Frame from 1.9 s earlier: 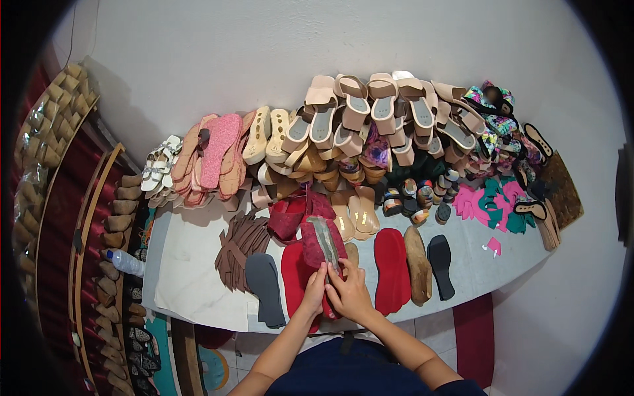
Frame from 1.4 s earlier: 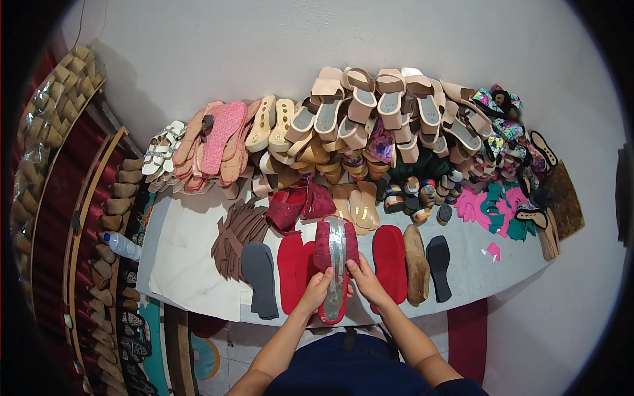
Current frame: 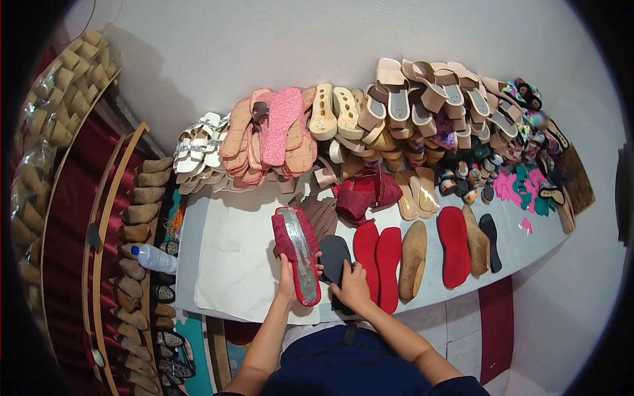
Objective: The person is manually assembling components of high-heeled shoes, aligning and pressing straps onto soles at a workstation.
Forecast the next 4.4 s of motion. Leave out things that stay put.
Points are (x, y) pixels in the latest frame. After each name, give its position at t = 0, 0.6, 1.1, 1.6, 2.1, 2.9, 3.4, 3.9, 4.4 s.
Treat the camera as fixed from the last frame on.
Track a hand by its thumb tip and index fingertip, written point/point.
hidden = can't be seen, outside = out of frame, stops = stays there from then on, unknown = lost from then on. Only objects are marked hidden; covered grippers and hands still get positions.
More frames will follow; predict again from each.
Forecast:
red slide sandal with dark red strap: (299, 255) (298, 257) (306, 258) (319, 260) (321, 259) (322, 252) (324, 256) (327, 261) (330, 260)
dark gray outsole: (337, 265) (361, 268) (357, 270) (339, 259) (327, 251) (321, 238) (330, 249) (334, 257) (339, 259)
left hand: (280, 252)/(310, 247) (279, 252)/(310, 250) (288, 253)/(319, 252) (298, 256)/(330, 257) (304, 260)/(331, 258) (310, 261)/(327, 257) (342, 274)/(347, 269) (340, 283)/(351, 271) (345, 285)/(352, 275)
right hand: (333, 286)/(349, 261) (370, 272)/(368, 266) (375, 263)/(363, 257) (329, 270)/(360, 241) (314, 263)/(354, 239) (310, 247)/(348, 231) (340, 190)/(349, 187) (340, 180)/(349, 196) (345, 186)/(352, 207)

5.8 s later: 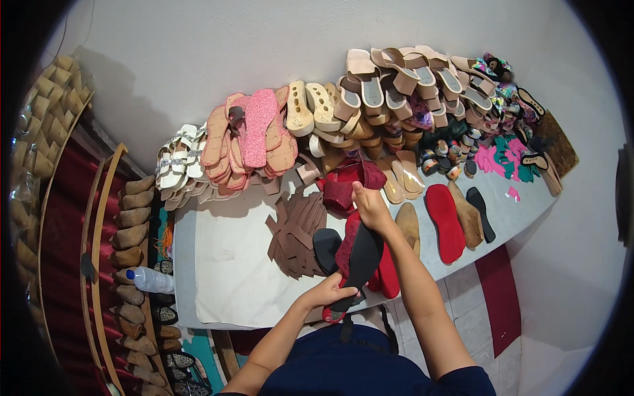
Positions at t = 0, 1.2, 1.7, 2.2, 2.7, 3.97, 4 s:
red slide sandal with dark red strap: (349, 260) (415, 236) (417, 234) (414, 235) (411, 234) (413, 229) (413, 228)
dark gray outsole: (364, 257) (424, 228) (425, 228) (421, 229) (419, 228) (423, 224) (424, 223)
left hand: (358, 292)/(365, 278) (426, 264)/(427, 234) (439, 256)/(427, 238) (429, 246)/(422, 246) (428, 261)/(417, 239) (425, 250)/(421, 236) (425, 252)/(423, 238)
right hand: (356, 183)/(357, 204) (409, 170)/(408, 191) (410, 175)/(411, 194) (411, 174)/(414, 193) (405, 171)/(409, 189) (420, 166)/(418, 185) (421, 166)/(419, 185)

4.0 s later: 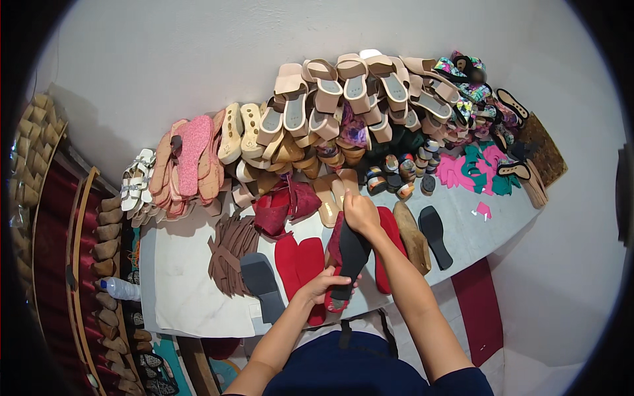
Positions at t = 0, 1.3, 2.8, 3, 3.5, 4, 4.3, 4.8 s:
red slide sandal with dark red strap: (340, 257) (407, 230) (384, 226) (386, 226) (391, 230) (388, 225) (389, 222) (391, 220)
dark gray outsole: (353, 252) (415, 221) (382, 213) (383, 213) (391, 216) (386, 211) (388, 210) (390, 207)
multicolored block heel: (428, 184) (428, 184) (429, 187) (428, 193) (426, 197) (434, 197) (436, 198) (439, 201)
left hand: (350, 284)/(355, 267) (416, 253)/(423, 246) (397, 231)/(387, 220) (397, 229)/(387, 219) (401, 232)/(399, 227) (398, 227)/(396, 221) (399, 224)/(398, 218) (401, 221)/(400, 215)
right hand: (350, 190)/(353, 209) (393, 166)/(395, 190) (421, 196)/(431, 180) (425, 199)/(427, 185) (425, 199)/(424, 192) (436, 192)/(422, 194) (436, 195)/(425, 198) (429, 217)/(429, 199)

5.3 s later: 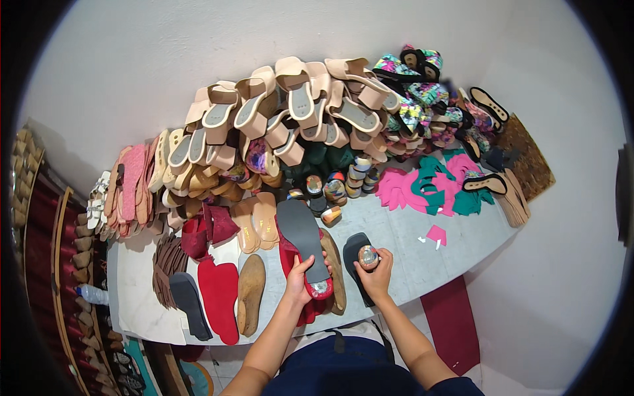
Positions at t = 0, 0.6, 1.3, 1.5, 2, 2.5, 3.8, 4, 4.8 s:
red slide sandal with dark red strap: (302, 253) (327, 261) (385, 248) (382, 238) (393, 233) (395, 238) (391, 251) stops
dark gray outsole: (303, 240) (329, 246) (391, 242) hidden hidden hidden hidden hidden hidden
multicolored block heel: (369, 257) (402, 270) (405, 271) (405, 271) (405, 271) hidden hidden hidden hidden
left hand: (314, 257)/(316, 248) (338, 267)/(339, 257) (398, 260)/(390, 246) (388, 258)/(379, 242) (388, 255)/(380, 240) (397, 265)/(395, 262) (395, 274)/(383, 279) (394, 275)/(383, 280) (389, 273)/(385, 269)
right hand: (358, 264)/(378, 251) (391, 274)/(410, 264) (374, 214)/(384, 217) (374, 204)/(385, 210) (392, 187)/(390, 187) (392, 197)/(391, 198) (387, 215)/(388, 213) (393, 213)/(391, 211) (397, 261)/(399, 257)

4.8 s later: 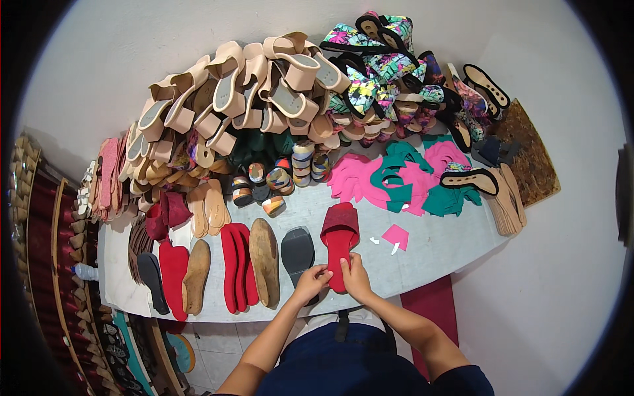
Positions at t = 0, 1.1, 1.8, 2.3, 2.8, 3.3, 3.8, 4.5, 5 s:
left hand: (332, 272)/(332, 266) (333, 274)/(329, 268) (341, 282)/(331, 271) (326, 257)/(319, 250) (325, 235)/(322, 238) (338, 255)/(338, 260) (348, 263)/(324, 247) (351, 269)/(325, 247) (329, 251)/(316, 243)
right hand: (343, 260)/(351, 254) (349, 253)/(351, 255) (349, 249)/(353, 252) (359, 244)/(363, 245) (353, 241)/(351, 247) (353, 241)/(351, 248) (353, 241)/(352, 249) (347, 241)/(349, 249) (342, 240)/(346, 249)

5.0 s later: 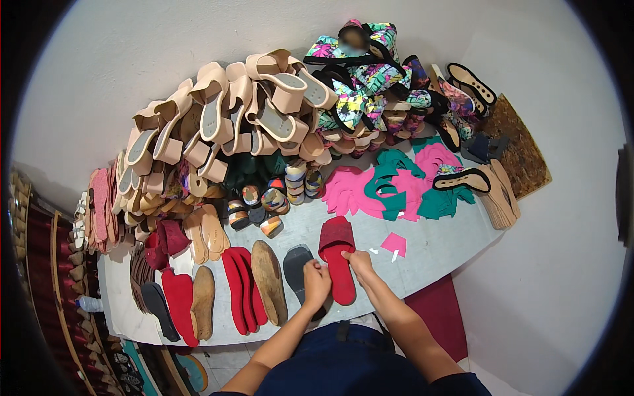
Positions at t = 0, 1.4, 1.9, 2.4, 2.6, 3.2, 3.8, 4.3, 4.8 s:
red slide sandal with dark red strap: (338, 260) (340, 261) (342, 260) (340, 261) (340, 261) (341, 260) (331, 257) (343, 258) (402, 261)
left hand: (329, 265)/(316, 258) (324, 258)/(323, 258) (330, 256)/(329, 263) (334, 257)/(324, 266) (333, 257)/(324, 263) (325, 254)/(323, 256) (338, 288)/(328, 284) (355, 289)/(349, 286) (391, 287)/(381, 276)
right hand: (341, 252)/(345, 260) (343, 251)/(344, 257) (344, 251)/(346, 257) (345, 253)/(353, 261) (345, 254)/(355, 264) (345, 254)/(353, 260) (337, 258)/(339, 265) (344, 252)/(346, 255) (405, 256)/(407, 263)

